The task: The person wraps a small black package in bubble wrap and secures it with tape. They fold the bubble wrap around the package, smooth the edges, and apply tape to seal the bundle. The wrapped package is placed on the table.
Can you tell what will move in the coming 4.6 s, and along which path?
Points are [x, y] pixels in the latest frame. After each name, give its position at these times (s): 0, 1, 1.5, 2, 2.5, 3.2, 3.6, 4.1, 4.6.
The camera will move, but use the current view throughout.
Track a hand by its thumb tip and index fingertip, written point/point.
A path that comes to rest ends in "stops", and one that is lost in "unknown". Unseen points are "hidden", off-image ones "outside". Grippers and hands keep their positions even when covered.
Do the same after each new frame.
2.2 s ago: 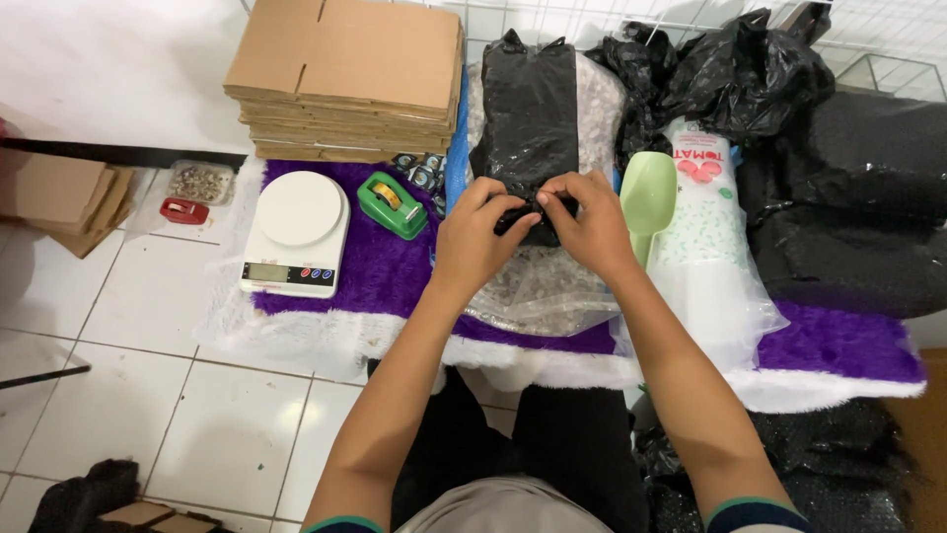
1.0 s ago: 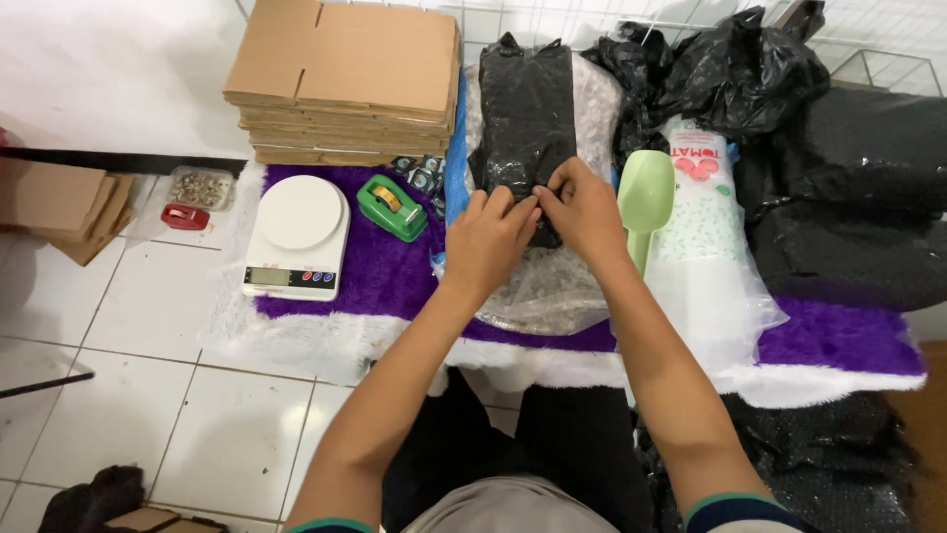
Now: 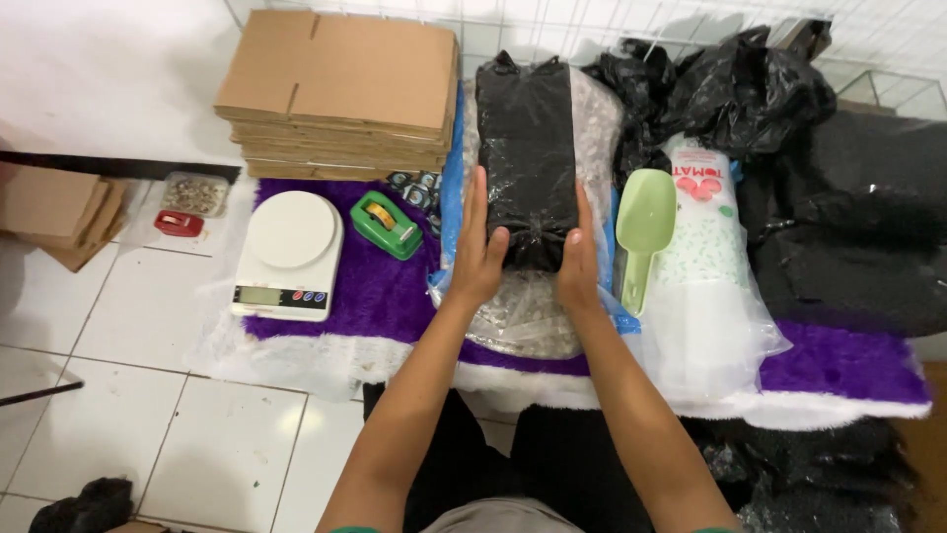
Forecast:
left hand: [507, 229]/[482, 170] [496, 226]/[470, 173] [494, 222]/[480, 181] [498, 224]/[479, 182] [525, 213]/[501, 159] [503, 147]/[494, 140] [505, 143]/[504, 135] [496, 142]/[498, 136] [492, 142]/[493, 136]
right hand: [583, 231]/[579, 184] [590, 230]/[612, 186] [568, 230]/[578, 185] [564, 233]/[579, 184] [563, 229]/[578, 186] [564, 225]/[575, 188] [564, 134]/[565, 119] [551, 133]/[551, 135] [554, 138]/[561, 137]

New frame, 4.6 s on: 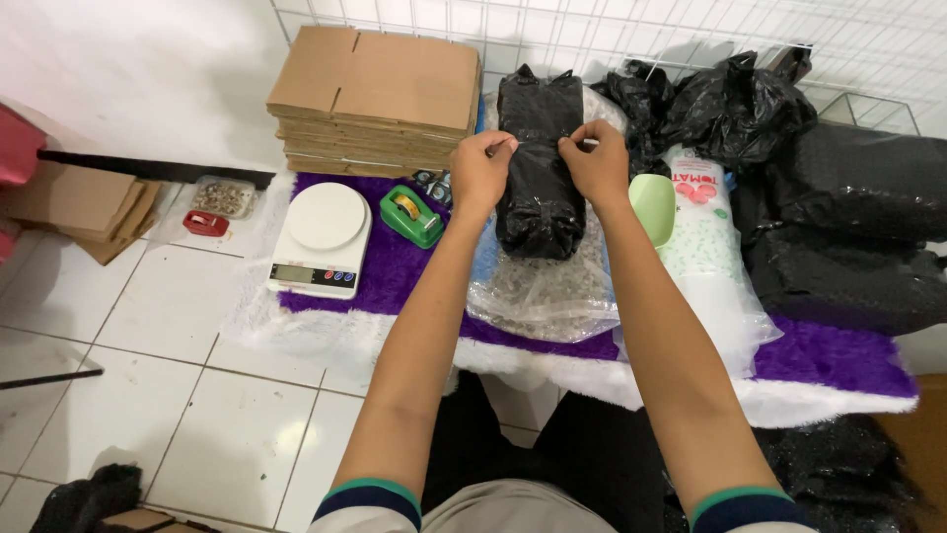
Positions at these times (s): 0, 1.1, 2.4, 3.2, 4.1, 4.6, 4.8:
piece of clear tape: hidden hidden [425, 228] [433, 202] [528, 195] [545, 205] [543, 206]
left hand: [511, 141]/[512, 136] [425, 243]/[414, 232] [425, 243]/[418, 237] [432, 208]/[431, 197] [519, 193]/[526, 192] [538, 205]/[542, 202] [535, 208]/[540, 206]
right hand: [566, 139]/[572, 139] [437, 210]/[441, 223] [428, 233]/[441, 211] [437, 204]/[442, 178] [531, 198]/[530, 188] [556, 201]/[551, 195] [552, 198]/[549, 173]

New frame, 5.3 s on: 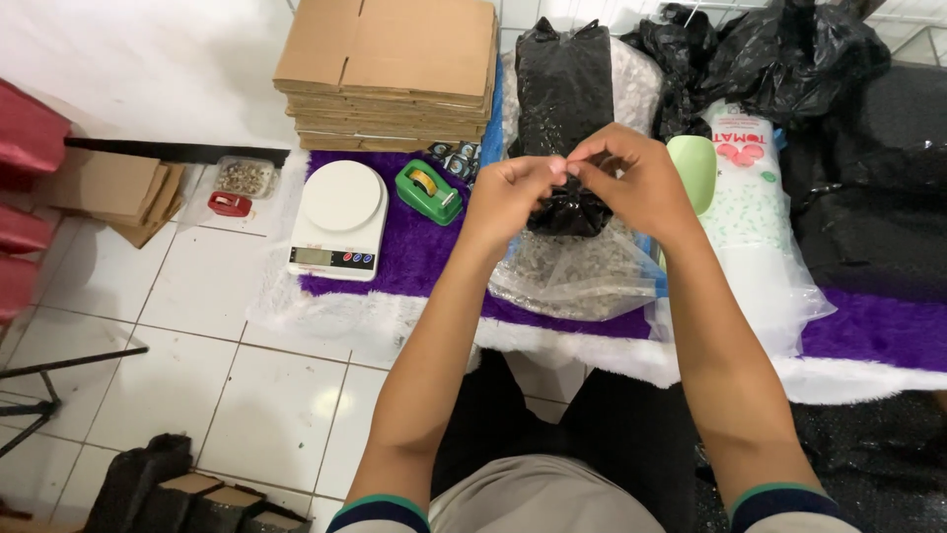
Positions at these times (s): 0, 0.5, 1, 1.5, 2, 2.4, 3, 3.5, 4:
piece of clear tape: [567, 166] [587, 110] [575, 110] [571, 106] [567, 107] [563, 100] hidden hidden hidden
left hand: [560, 166]/[567, 166] [570, 106]/[574, 84] [566, 109]/[567, 118] [560, 101]/[555, 129] [558, 103]/[556, 125] [552, 97]/[557, 112] [569, 117]/[556, 85] [541, 93]/[526, 69] [492, 137]/[493, 120]
right hand: [573, 163]/[572, 154] [605, 106]/[607, 105] [584, 99]/[579, 108] [581, 96]/[581, 103] [573, 102]/[573, 109] [572, 100]/[571, 105] [569, 97]/[569, 104] [569, 95]/[592, 71] [575, 92]/[603, 67]

